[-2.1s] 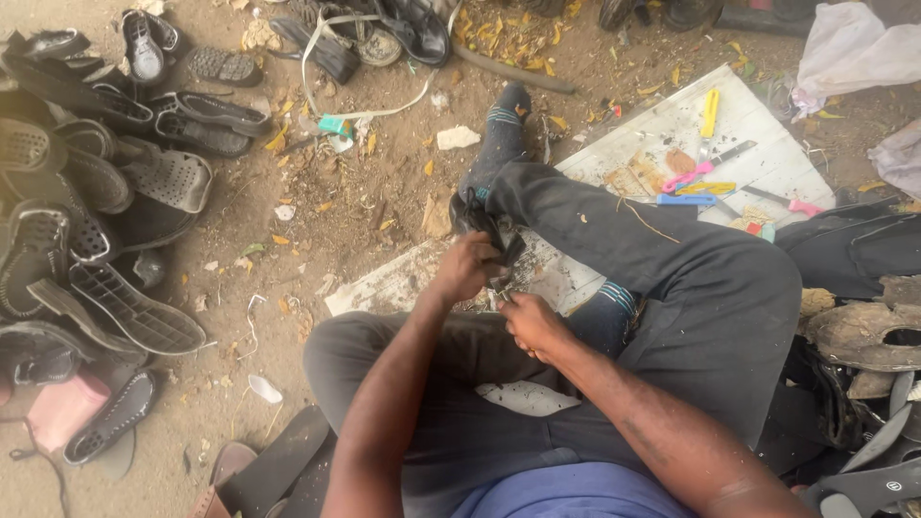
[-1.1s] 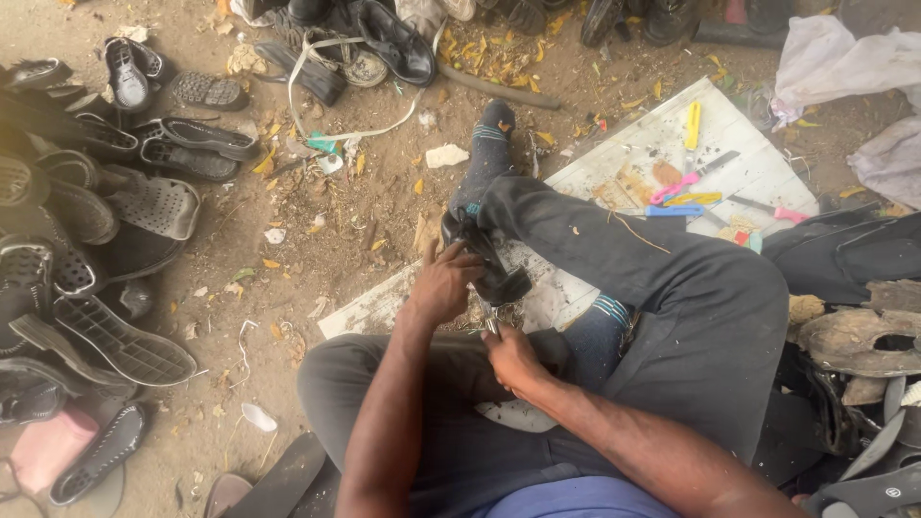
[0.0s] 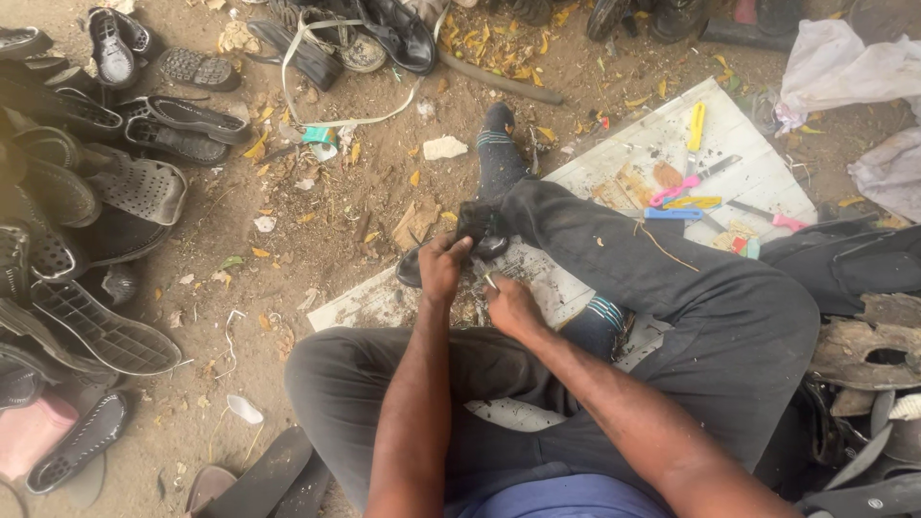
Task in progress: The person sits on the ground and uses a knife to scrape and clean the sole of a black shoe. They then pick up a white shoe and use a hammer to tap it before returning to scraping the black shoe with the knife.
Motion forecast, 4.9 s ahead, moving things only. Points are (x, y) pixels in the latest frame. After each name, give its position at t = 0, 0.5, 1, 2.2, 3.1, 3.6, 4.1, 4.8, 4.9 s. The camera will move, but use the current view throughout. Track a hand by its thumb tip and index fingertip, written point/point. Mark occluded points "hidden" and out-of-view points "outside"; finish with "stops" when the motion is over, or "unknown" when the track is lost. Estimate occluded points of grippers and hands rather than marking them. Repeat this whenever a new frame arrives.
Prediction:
knife with shiny blade: (488, 279) (469, 312) (505, 287) (486, 314) (483, 343) (495, 236) (489, 249) (470, 261) (478, 309)
black shoe (leather upper): (460, 245) (445, 243) (443, 254) (453, 244) (458, 248) (453, 240) (445, 234) (417, 245) (408, 243)
left hand: (469, 238)/(471, 233) (430, 227)/(435, 218) (477, 231)/(461, 225) (449, 221)/(455, 217) (454, 225)/(439, 225) (463, 214)/(452, 212) (459, 207)/(456, 214) (434, 202)/(424, 211) (423, 204)/(416, 214)
right hand: (490, 292)/(492, 289) (470, 315)/(474, 308) (507, 296)/(509, 291) (484, 333)/(488, 326) (487, 362)/(487, 339) (498, 249)/(502, 235) (491, 259)/(491, 246) (479, 284)/(475, 270) (486, 319)/(481, 310)

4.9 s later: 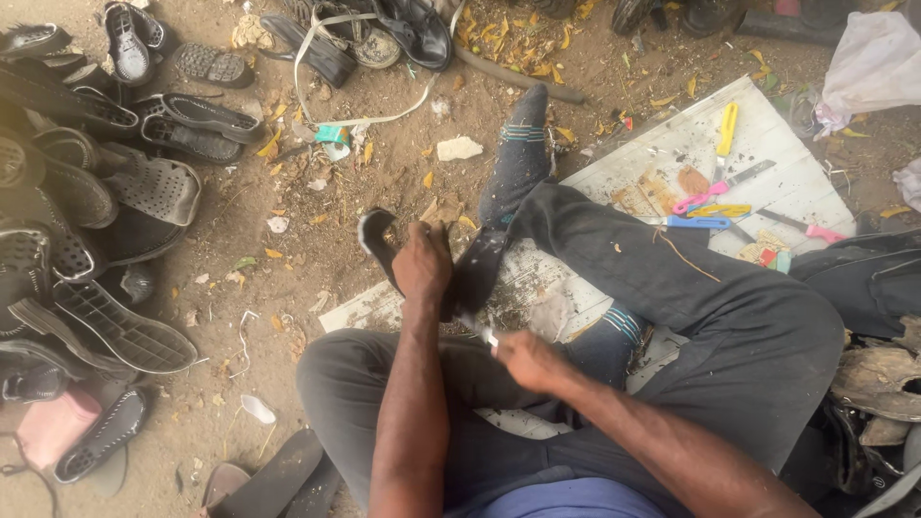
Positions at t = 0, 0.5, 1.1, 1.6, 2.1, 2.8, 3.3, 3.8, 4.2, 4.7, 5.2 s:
knife with shiny blade: (486, 332) (496, 274) (477, 293) (524, 308) (495, 328) (539, 316) (535, 312) (524, 304) (515, 297) (522, 275) (505, 289)
black shoe (leather upper): (417, 263) (422, 284) (407, 318) (424, 345) (425, 358) (392, 366) (446, 311) (462, 311) (638, 309) hidden hidden
black sole with white stitching: (479, 269) (479, 269) (479, 269) (479, 269) (479, 269) (479, 269) (479, 269) (479, 269) (479, 269) (502, 264) hidden
left hand: (434, 225)/(426, 235) (426, 237)/(418, 250) (433, 261)/(425, 273) (492, 322)/(456, 321) (493, 363)/(475, 345) (455, 330)/(422, 324) (507, 276)/(488, 261) (478, 233)/(469, 232) (614, 284)/(596, 259) (483, 276)/(491, 286) (295, 173)/(300, 172)
right hand: (494, 343)/(490, 333) (511, 295)/(503, 288) (486, 311)/(477, 297) (541, 337)/(525, 312) (518, 349)/(506, 329) (555, 339)/(550, 324) (534, 320)/(528, 299) (531, 321)/(522, 299) (531, 316)/(526, 299) (533, 304)/(529, 295) (515, 307)/(518, 290)

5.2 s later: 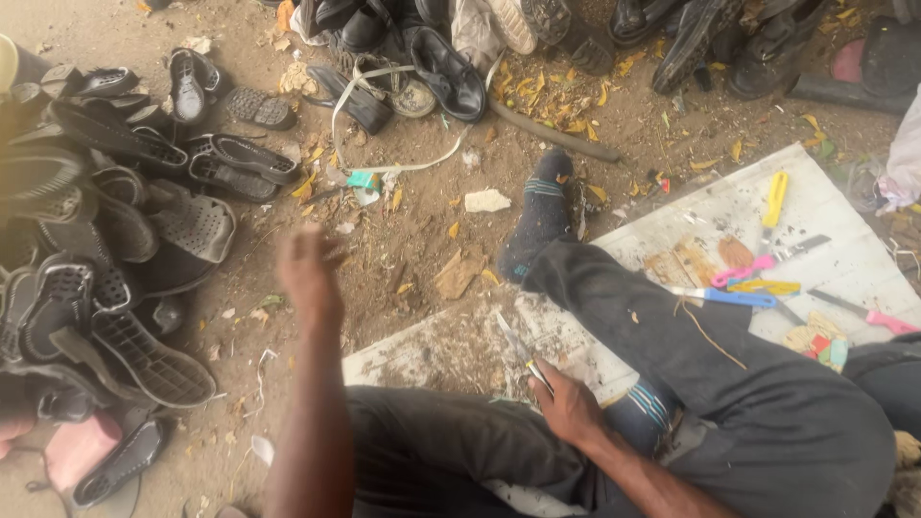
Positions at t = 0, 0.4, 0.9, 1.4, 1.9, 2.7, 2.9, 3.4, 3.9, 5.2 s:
knife with shiny blade: (524, 355) (523, 341) (526, 344) (534, 347) (533, 343) (553, 361) (551, 365) (535, 355) (520, 336) (519, 348)
dirty white shoe: (403, 92) (403, 92) (425, 136) (537, 237) (460, 324) (495, 285) (490, 285) (488, 289) (491, 296) (494, 293)
flat dark sandal: (350, 99) (350, 99) (412, 152) (470, 201) (460, 202) stops
long white strap: (378, 168) (378, 168) (371, 112) (455, 196) (480, 253) stops
left hand: (316, 235)/(322, 231) (380, 85)/(357, 37) (442, 143)/(427, 141) (538, 260)/(535, 236) (455, 356)/(443, 353) (506, 342)/(500, 331) (498, 341)/(493, 327) (495, 329)/(497, 327) (510, 333)/(499, 336) (499, 317)/(493, 324)
right hand: (533, 378)/(537, 357) (535, 367)/(538, 346) (535, 369)/(540, 347) (544, 373)/(545, 352) (541, 374)/(543, 350) (559, 394)/(565, 368) (557, 400)/(561, 373) (548, 384)/(550, 354) (535, 370)/(539, 340) (535, 364)/(523, 354)

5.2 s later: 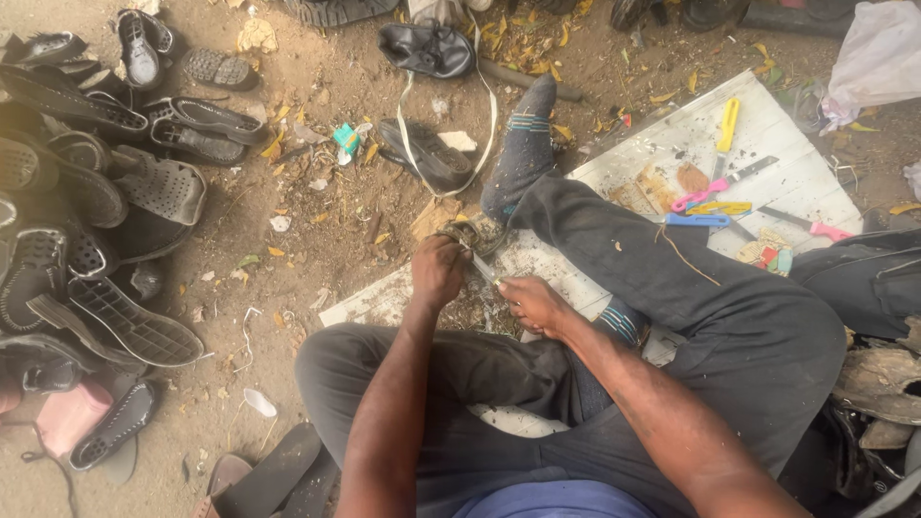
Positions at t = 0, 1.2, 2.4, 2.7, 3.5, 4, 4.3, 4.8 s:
knife with shiny blade: (489, 275) (487, 291) (504, 306) (511, 301) (498, 310) (518, 318) (536, 311) (509, 278)
dirty white shoe: (469, 237) (476, 237) (493, 239) (496, 244) (508, 260) (500, 259) (469, 282) (455, 248)
left hand: (468, 247)/(464, 255) (476, 249)/(470, 258) (507, 239)/(505, 249) (509, 238)/(508, 251) (493, 228)/(496, 241) (502, 284)/(499, 277) (516, 285)/(513, 283) (490, 230)/(479, 252)
right hand: (504, 286)/(495, 282) (480, 298)/(477, 295) (500, 318)/(503, 326) (505, 308)/(500, 315) (494, 323)/(490, 318) (517, 335)/(519, 345) (542, 326)/(538, 330) (507, 292)/(510, 288)

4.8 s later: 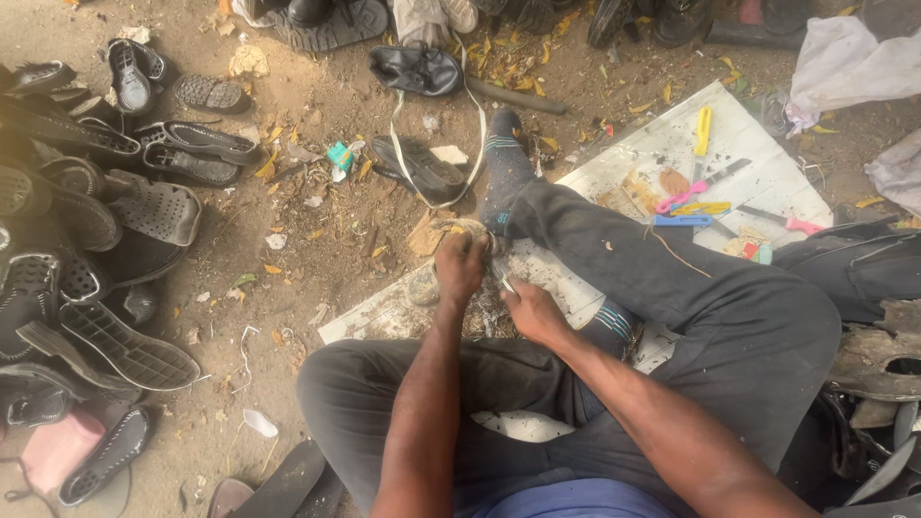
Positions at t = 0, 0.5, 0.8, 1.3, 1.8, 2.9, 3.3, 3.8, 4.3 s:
knife with shiny blade: (505, 282) (507, 284) (502, 261) (499, 279) (498, 286) (508, 281) (507, 291) (509, 308) (506, 317)
dirty white shoe: (450, 256) (450, 261) (462, 244) (464, 246) (465, 242) (456, 240) stops
left hand: (484, 236)/(474, 258) (479, 225)/(475, 247) (489, 252)/(483, 255) (475, 259)/(476, 264) (477, 252)/(478, 252) (485, 253)/(471, 262) stops
right hand: (504, 295)/(506, 292) (502, 290)/(505, 283) (510, 279)/(509, 273) (501, 295)/(503, 295) (496, 298)/(499, 292) (520, 297)/(522, 301) (514, 303)/(521, 312) (513, 310)/(520, 323) (510, 328)/(515, 343)

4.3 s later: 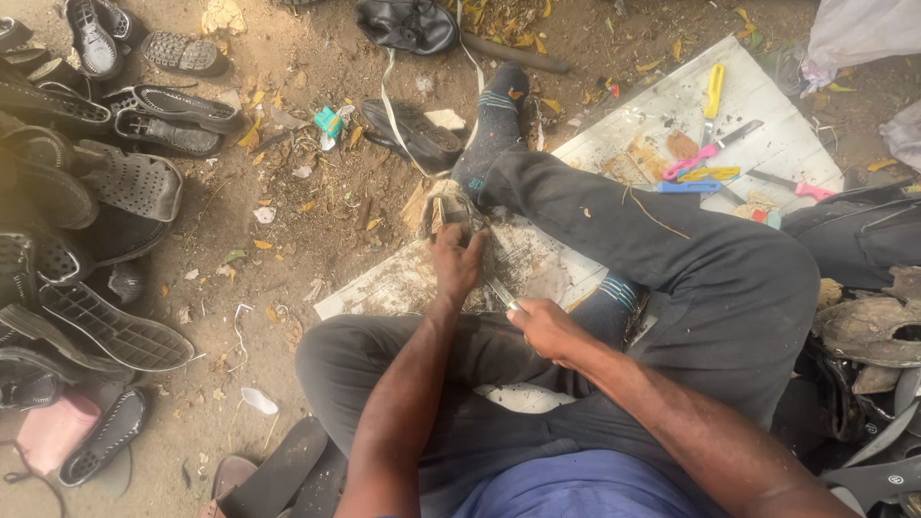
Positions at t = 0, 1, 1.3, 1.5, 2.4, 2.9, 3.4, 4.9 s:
knife with shiny blade: (504, 295) (486, 290) (499, 319) (506, 318) (476, 230) (493, 263) (515, 301) (487, 241)
dirty white shoe: (453, 213) (463, 234) (450, 247) (451, 248) (430, 228) (437, 256) (439, 273) (452, 207)
left hand: (484, 229)/(473, 241) (466, 231)/(470, 227) (473, 244)/(462, 234) (456, 262)/(433, 252) (449, 252)/(430, 244) (453, 267)/(429, 262) (458, 287)/(434, 284) (447, 203)/(419, 194)
right hand: (508, 306)/(514, 322) (480, 299)/(487, 296) (500, 338)/(506, 329) (503, 333)/(510, 327) (480, 247)/(472, 221) (512, 274)/(504, 258) (535, 324)/(521, 304) (524, 264)/(495, 241)

